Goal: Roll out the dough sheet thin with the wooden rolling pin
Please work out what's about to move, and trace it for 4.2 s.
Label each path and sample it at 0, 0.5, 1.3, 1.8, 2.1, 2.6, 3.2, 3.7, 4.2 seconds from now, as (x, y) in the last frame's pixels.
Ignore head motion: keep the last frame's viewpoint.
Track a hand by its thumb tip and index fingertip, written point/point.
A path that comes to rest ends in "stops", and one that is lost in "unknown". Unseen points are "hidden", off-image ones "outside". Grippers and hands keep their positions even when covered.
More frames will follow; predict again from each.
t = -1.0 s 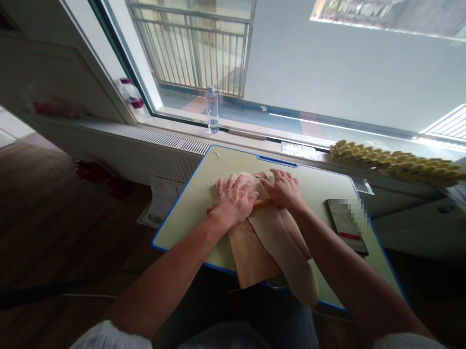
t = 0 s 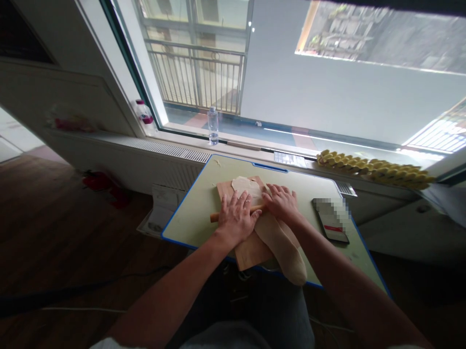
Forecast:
wooden rolling pin: (246, 212) (245, 201) (244, 196) (245, 204) (246, 204) (245, 193) (245, 184) (244, 183) (246, 192)
left hand: (259, 210)/(253, 195) (250, 187)/(246, 179) (243, 178)/(242, 174) (247, 196)/(246, 189) (251, 205)/(247, 191) (247, 184)/(244, 177) (247, 168)/(243, 169) (247, 166)/(244, 168) (249, 184)/(245, 177)
right hand: (266, 193)/(267, 184) (259, 176)/(263, 175) (252, 173)/(257, 171) (257, 191)/(262, 184) (259, 195)/(257, 189) (255, 182)/(258, 180) (252, 165)/(257, 168) (252, 165)/(255, 167) (257, 183)/(259, 181)

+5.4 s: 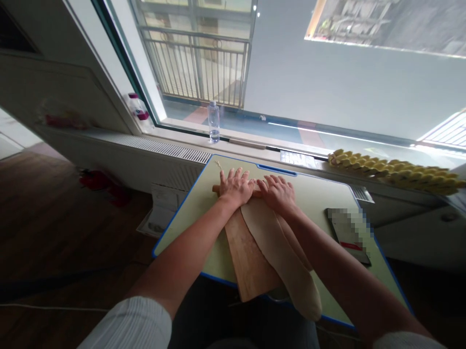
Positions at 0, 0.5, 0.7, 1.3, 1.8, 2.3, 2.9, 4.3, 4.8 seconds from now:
wooden rolling pin: (252, 193) (250, 184) (250, 182) (251, 192) (263, 199) (290, 203) hidden (298, 213) (298, 213)
long dough sheet: (276, 246) (276, 246) (276, 246) (276, 246) (276, 246) (269, 237) (278, 240) (279, 245) (289, 243)
left hand: (254, 179)/(249, 172) (253, 163)/(249, 165) (253, 161)/(249, 162) (256, 179)/(253, 177) (230, 177)/(227, 182) (245, 181)/(244, 181) (278, 180)/(267, 176) (299, 210)/(293, 205) (310, 188)/(306, 184)
right hand: (260, 182)/(262, 179) (260, 167)/(263, 168) (259, 165)/(262, 166) (259, 184)/(261, 183) (278, 208)/(280, 206) (297, 214)/(299, 212) (287, 223)/(278, 222) (294, 238)/(294, 225) (303, 284)/(302, 284)

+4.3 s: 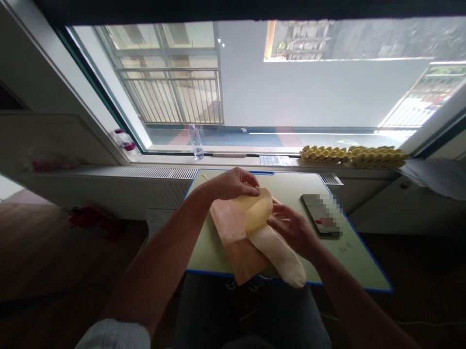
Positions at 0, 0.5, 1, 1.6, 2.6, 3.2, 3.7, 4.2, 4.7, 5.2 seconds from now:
wooden rolling pin: (275, 203) (275, 203) (275, 203) (275, 203) (271, 194) (244, 219) (244, 213) (243, 209) (244, 213) (243, 201)
long dough sheet: (266, 236) (275, 232) (273, 220) (258, 236) (263, 247) stops
left hand: (263, 196)/(261, 195) (267, 179)/(265, 177) (232, 187)/(233, 185) (216, 200)/(222, 198) (237, 199)/(241, 195) (234, 207)/(235, 200) (229, 200)/(230, 195) (228, 193)/(228, 189) (229, 200)/(230, 194) (227, 184)/(227, 183)
right hand: (269, 222)/(270, 213) (287, 261)/(289, 263) (290, 251)/(290, 255) (277, 279)/(275, 281) (274, 199)/(277, 199) (254, 218)/(251, 213) (253, 199)/(253, 192) (251, 195)/(252, 186) (253, 203)/(256, 194) (248, 184)/(250, 180)

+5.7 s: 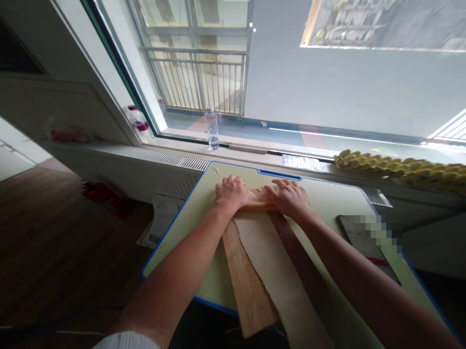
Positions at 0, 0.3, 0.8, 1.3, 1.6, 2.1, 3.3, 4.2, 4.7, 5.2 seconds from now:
wooden rolling pin: (258, 207) (262, 217) (258, 217) (254, 214) (253, 211) (251, 207) (250, 195) (251, 196) (249, 191) (251, 205)
left hand: (243, 184)/(242, 184) (248, 201)/(246, 194) (249, 210)/(244, 211) (241, 203)/(235, 205) (237, 196)/(231, 201) (239, 193)/(236, 193) (240, 176)/(239, 176) (243, 178)/(241, 177) (243, 170)/(240, 171) (250, 201)/(246, 190)
right hand: (268, 186)/(273, 181) (274, 203)/(277, 194) (265, 219)/(266, 215) (268, 203)/(274, 199) (265, 199)/(268, 193) (258, 196)/(263, 191) unknown

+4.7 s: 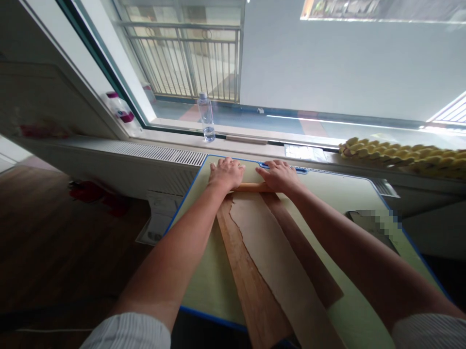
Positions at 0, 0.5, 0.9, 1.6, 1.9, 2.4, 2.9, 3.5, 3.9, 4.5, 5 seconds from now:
wooden rolling pin: (251, 187) (254, 204) (252, 190) (231, 180) (228, 175) (233, 178) (232, 177) (233, 179) (253, 215) (245, 209) (244, 201)
long dough sheet: (280, 264) (280, 264) (280, 264) (277, 241) (278, 239) (276, 241) (275, 244) (307, 265) stops
wooden cutting board: (271, 258) (271, 258) (271, 258) (266, 239) (266, 238) (258, 244) stops
left hand: (244, 165)/(240, 165) (254, 200)/(248, 187) (242, 201)/(238, 194) (224, 192)/(217, 187) (223, 186)/(216, 182) (227, 187)/(221, 183) (226, 188)/(221, 182) (225, 190)/(221, 184) (243, 222)/(240, 216) (237, 203)/(232, 193) (231, 189)/(229, 181)
right hand: (257, 176)/(258, 167) (263, 195)/(266, 184) (312, 270)/(324, 278) (281, 208)/(285, 216) (303, 231)/(311, 235) (306, 267)/(314, 274) (305, 290)/(306, 266) (353, 313)/(345, 296) (304, 214)/(304, 201) (261, 195)/(254, 189) (252, 178)/(254, 172)

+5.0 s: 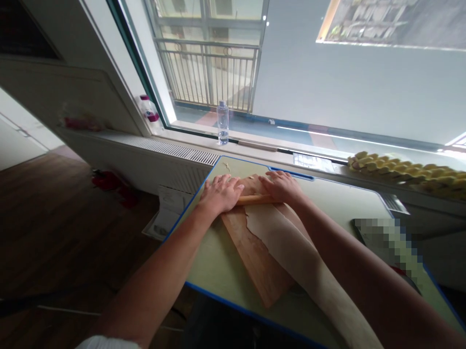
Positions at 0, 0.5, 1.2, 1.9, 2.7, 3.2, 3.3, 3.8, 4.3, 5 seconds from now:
wooden rolling pin: (251, 200) (249, 195) (249, 198) (251, 204) (253, 210) (256, 216) (255, 216) (255, 228) (250, 221) (243, 212)
left hand: (241, 186)/(239, 180) (238, 177)/(237, 175) (240, 183)/(239, 175) (241, 193)/(240, 185) (245, 203)/(243, 192) (246, 221)/(245, 204) (244, 226)/(243, 212) (251, 244)/(246, 219) (248, 227)/(239, 206) (238, 207)/(230, 190)
right hand: (261, 179)/(263, 175) (258, 170)/(264, 168) (262, 181)/(262, 172) (263, 186)/(267, 178) (268, 194)/(267, 185) (274, 201)/(273, 194) (276, 202)/(274, 194) (270, 205)/(269, 194) (257, 195)/(259, 184) (246, 178)/(255, 169)

